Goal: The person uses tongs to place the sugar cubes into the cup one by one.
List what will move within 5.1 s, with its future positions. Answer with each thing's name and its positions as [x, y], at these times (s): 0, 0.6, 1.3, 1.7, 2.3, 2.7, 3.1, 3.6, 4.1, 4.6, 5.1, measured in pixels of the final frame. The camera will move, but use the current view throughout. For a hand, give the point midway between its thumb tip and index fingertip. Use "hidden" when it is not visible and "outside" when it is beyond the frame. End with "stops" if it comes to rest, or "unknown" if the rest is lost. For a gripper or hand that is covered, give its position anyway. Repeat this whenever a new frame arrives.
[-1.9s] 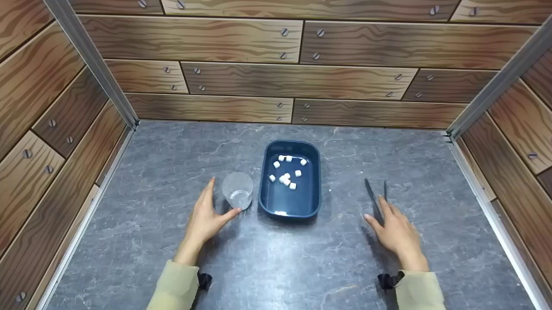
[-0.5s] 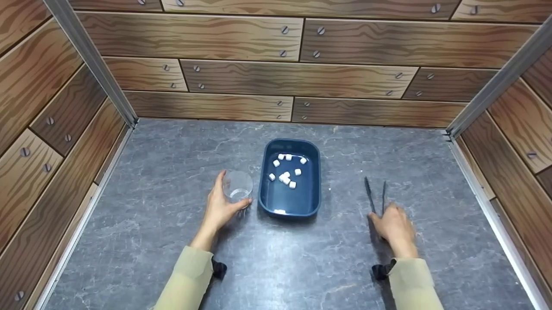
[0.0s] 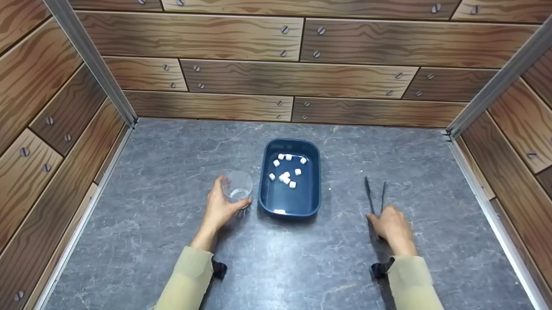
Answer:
metal tongs: [377, 200] [374, 202] [371, 204] [371, 200] [365, 190] [349, 188] [329, 193] [315, 197] [312, 197] [308, 193] [307, 191]
right hand: [382, 217] [381, 222] [386, 217] [383, 213] [376, 202] [362, 201] [345, 208] [333, 211] [328, 210] [326, 206] [325, 205]

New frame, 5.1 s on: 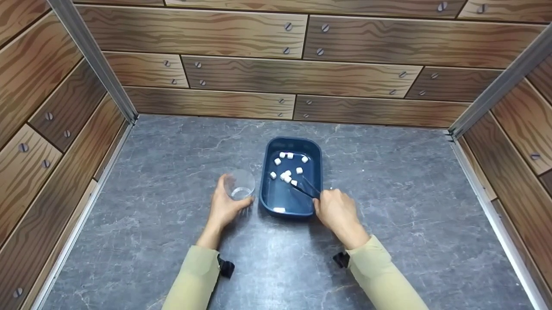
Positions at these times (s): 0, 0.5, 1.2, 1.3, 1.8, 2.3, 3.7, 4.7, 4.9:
metal tongs: [309, 190] [306, 193] [306, 193] [306, 194] [306, 193] [306, 194] [271, 191] [287, 188] [292, 186]
white sugar cube: [294, 183] [294, 183] [293, 183] [293, 183] [294, 184] [293, 183] [250, 176] [247, 192] [247, 192]
right hand: [327, 204] [323, 206] [323, 207] [323, 207] [323, 207] [324, 206] [289, 204] [304, 202] [311, 200]

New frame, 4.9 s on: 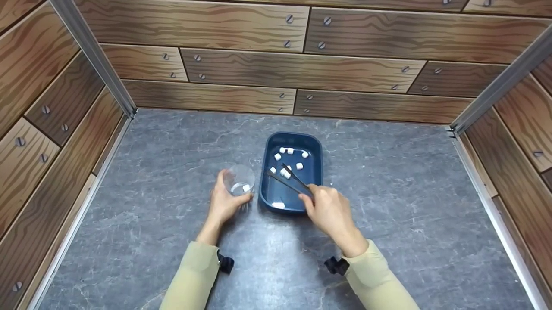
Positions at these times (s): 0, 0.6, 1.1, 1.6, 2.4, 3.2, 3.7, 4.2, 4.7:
metal tongs: [292, 182] [303, 189] [303, 189] [301, 187] [301, 183] [301, 184] [302, 185] [293, 181] [273, 187]
white sugar cube: [287, 175] [287, 175] [287, 175] [287, 175] [287, 175] [289, 175] [289, 174] [276, 167] [254, 175]
right hand: [311, 196] [320, 204] [320, 204] [317, 202] [317, 197] [318, 198] [319, 198] [310, 194] [294, 203]

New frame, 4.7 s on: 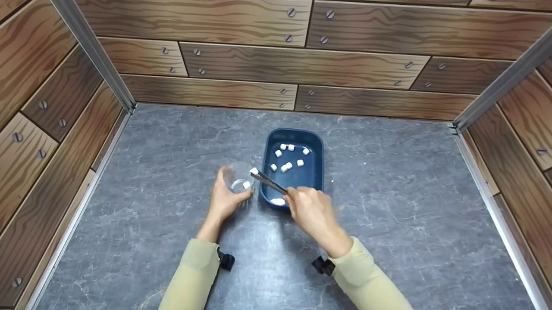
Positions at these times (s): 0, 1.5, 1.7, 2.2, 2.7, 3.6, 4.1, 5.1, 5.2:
metal tongs: [273, 184] [301, 184] [300, 186] [299, 185] [296, 180] [295, 177] [297, 177] [287, 181] [285, 182]
white sugar cube: [254, 171] [238, 189] stops
white sugar cube: [284, 168] [284, 168] [284, 168] [284, 168] [284, 168] [284, 167] [286, 167] [271, 168] [269, 169]
right hand: [295, 200] [317, 198] [317, 200] [315, 199] [313, 195] [312, 191] [314, 192] [305, 194] [303, 195]

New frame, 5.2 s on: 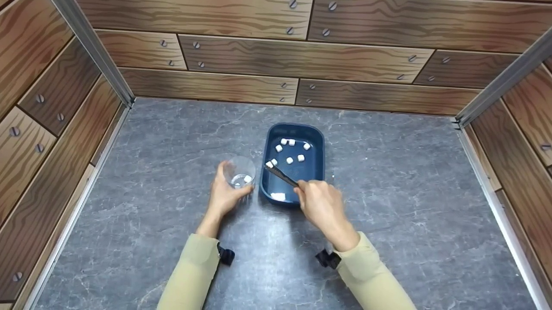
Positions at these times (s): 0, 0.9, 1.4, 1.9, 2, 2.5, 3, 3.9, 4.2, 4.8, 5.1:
metal tongs: [285, 177] [266, 181] [271, 176] [299, 170] [302, 170] [315, 174] [316, 176] [313, 170] stops
white sugar cube: [269, 164] [249, 167] hidden hidden hidden hidden hidden hidden hidden hidden hidden
right hand: [304, 190] [286, 194] [289, 189] [313, 181] [317, 182] [330, 187] [331, 191] [329, 184] stops

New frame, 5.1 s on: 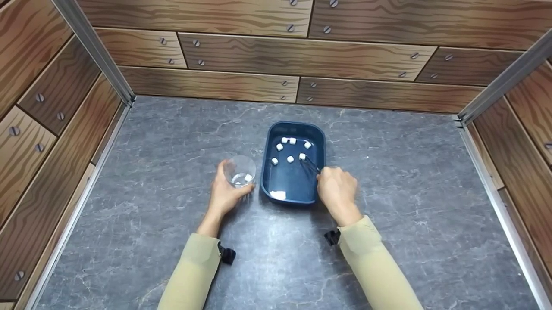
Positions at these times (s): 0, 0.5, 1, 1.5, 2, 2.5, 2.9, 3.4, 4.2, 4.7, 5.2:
metal tongs: [313, 167] [313, 167] [313, 167] [313, 163] [311, 164] [310, 165] [307, 162] [287, 165] [271, 172] [292, 162] [310, 161]
white sugar cube: [303, 156] [304, 155] [304, 156] [304, 155] [302, 157] [301, 156] [295, 152] [271, 152] [240, 177] stops
right hand: [328, 181] [329, 180] [328, 180] [328, 174] [327, 175] [326, 175] [322, 174] [304, 179] [291, 185] [309, 174] [324, 173]

